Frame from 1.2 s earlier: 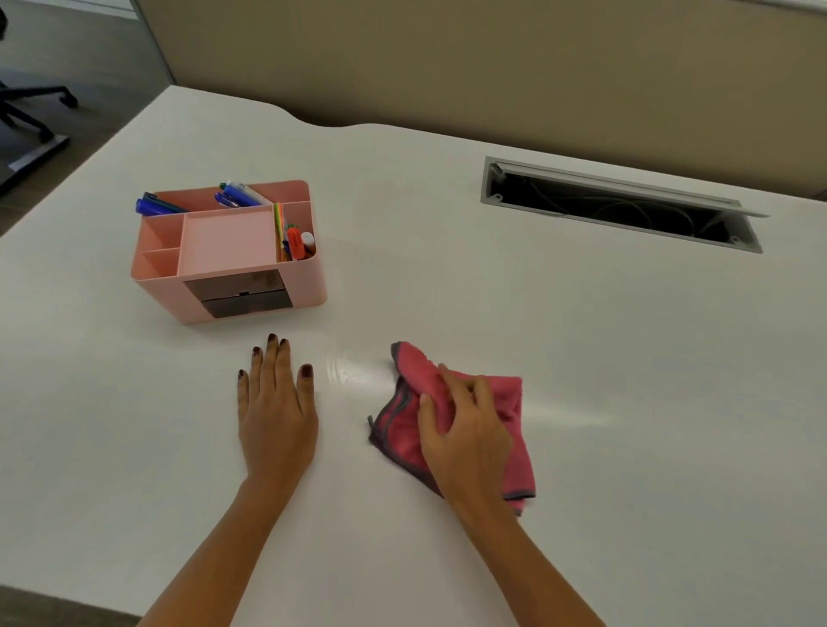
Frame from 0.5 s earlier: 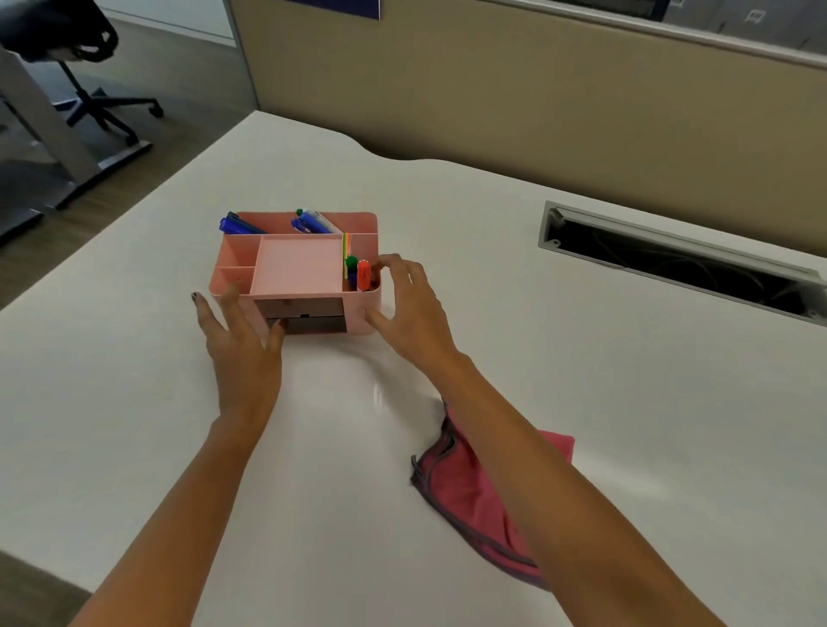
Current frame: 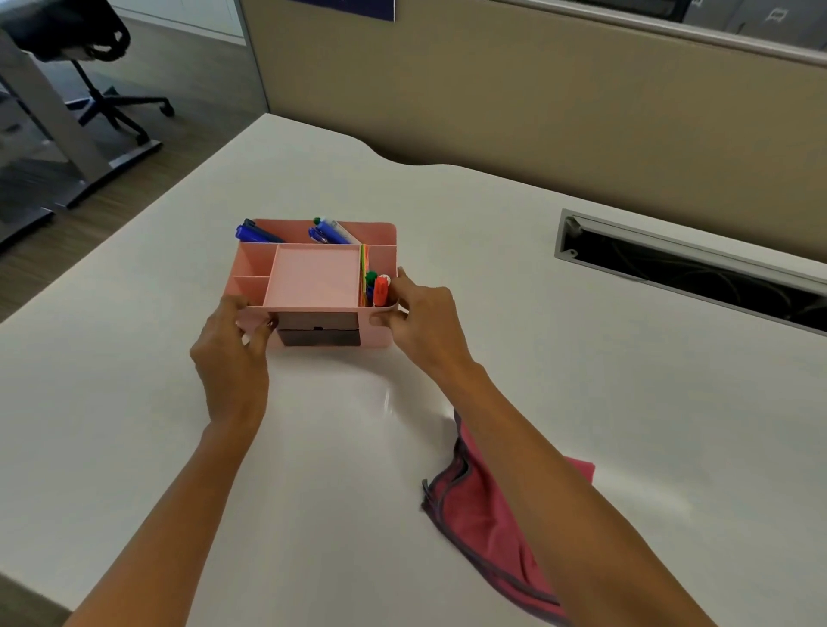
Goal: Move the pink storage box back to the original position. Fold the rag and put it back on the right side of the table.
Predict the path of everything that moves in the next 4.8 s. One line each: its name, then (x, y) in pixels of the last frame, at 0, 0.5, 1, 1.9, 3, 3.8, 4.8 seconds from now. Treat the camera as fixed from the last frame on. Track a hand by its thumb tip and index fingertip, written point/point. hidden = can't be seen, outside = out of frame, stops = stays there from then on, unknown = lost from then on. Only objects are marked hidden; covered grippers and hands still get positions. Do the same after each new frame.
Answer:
pink storage box: (315, 283) (424, 229) (500, 185) (516, 184) (508, 179) stops
pink rag with gray trim: (498, 517) (498, 517) (498, 517) (498, 517) (498, 517) (486, 483) (528, 462)
left hand: (273, 317)/(248, 291) (381, 243)/(367, 221) (461, 175)/(453, 166) (487, 176)/(472, 160) (487, 359)/(474, 329) (477, 461)/(451, 427) (502, 466)/(528, 432)
right hand: (371, 311)/(381, 281) (472, 265)/(486, 241) (539, 211)/(552, 200) (561, 199)/(570, 190) (594, 376)/(595, 357) (567, 497)/(589, 511) (629, 492)/(643, 455)

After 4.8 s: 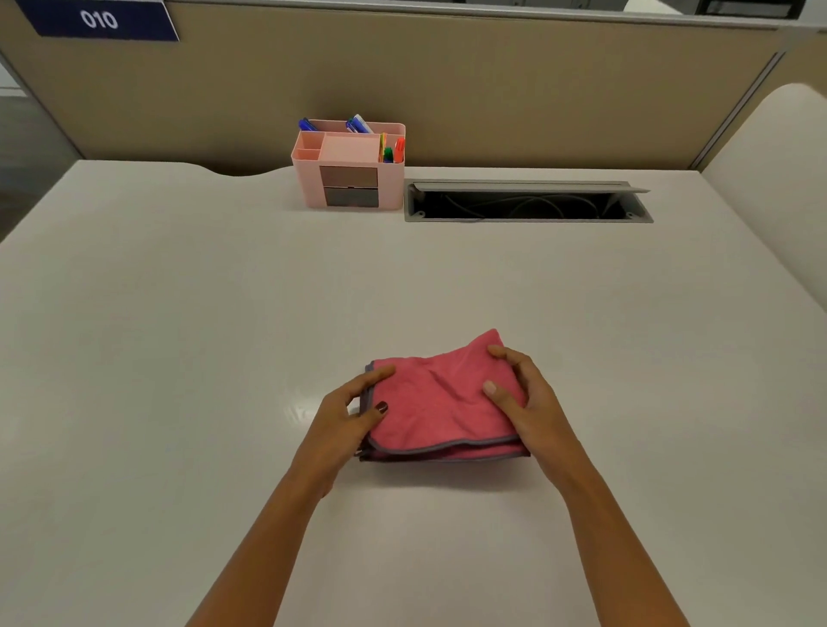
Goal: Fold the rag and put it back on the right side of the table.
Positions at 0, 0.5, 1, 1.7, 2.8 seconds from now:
pink rag with gray trim: (442, 403) (464, 385) (557, 330) (712, 261) (718, 264)
left hand: (386, 402)/(397, 365) (414, 397)/(410, 345) (511, 340)/(502, 277) (666, 271)/(664, 227) (677, 277)/(681, 260)
right hand: (484, 380)/(488, 349) (502, 381)/(518, 331) (607, 321)/(620, 284) (778, 260)/(776, 226) (719, 264)/(754, 255)

